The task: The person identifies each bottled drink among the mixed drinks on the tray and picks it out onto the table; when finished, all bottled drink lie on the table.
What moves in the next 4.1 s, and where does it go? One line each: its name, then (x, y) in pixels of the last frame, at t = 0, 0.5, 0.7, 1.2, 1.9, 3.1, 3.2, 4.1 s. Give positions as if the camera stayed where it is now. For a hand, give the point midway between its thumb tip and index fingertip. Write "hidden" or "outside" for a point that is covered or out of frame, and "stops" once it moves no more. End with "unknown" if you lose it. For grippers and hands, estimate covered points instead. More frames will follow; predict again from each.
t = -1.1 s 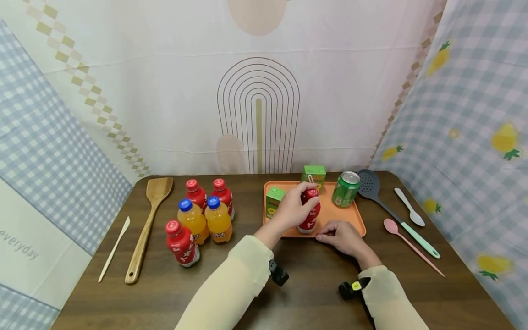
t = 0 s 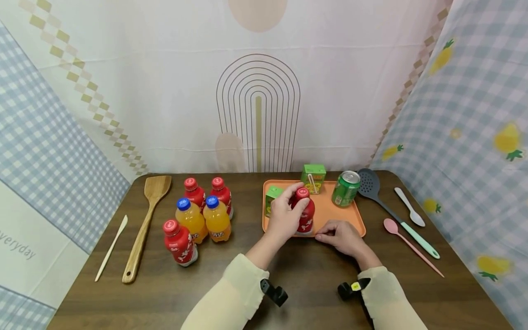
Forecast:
red drink bottle with red cap: (304, 212) (285, 220) (275, 223) (247, 226) (219, 238) (211, 241) stops
left hand: (309, 190) (289, 199) (278, 202) (247, 204) (216, 214) (208, 219) stops

